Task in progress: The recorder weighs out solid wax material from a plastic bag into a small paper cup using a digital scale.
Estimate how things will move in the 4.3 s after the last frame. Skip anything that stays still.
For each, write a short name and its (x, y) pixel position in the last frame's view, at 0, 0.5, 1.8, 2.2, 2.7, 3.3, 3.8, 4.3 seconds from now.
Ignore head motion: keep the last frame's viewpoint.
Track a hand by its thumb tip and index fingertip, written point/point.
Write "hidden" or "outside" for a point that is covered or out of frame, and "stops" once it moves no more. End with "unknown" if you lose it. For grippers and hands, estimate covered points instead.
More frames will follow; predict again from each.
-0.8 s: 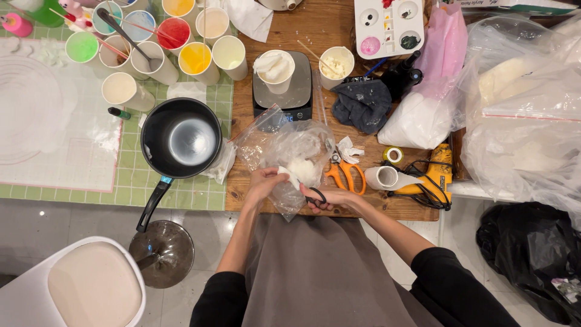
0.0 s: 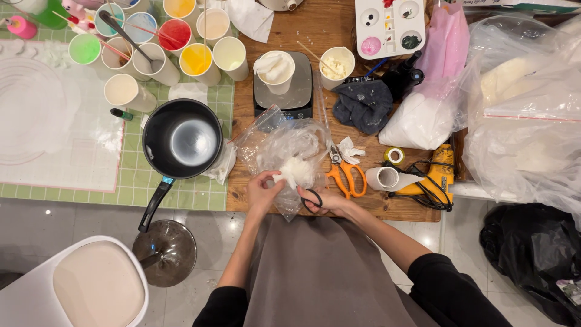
small white wax piece: (281, 179) (275, 156) hidden hidden hidden hidden hidden hidden
left hand: (284, 182)/(280, 174) (283, 163)/(277, 150) (253, 63)/(248, 64) (286, 117)/(276, 102) (285, 130)/(274, 106) (285, 170)/(282, 161) (292, 181)/(278, 183) (290, 184)/(282, 183)

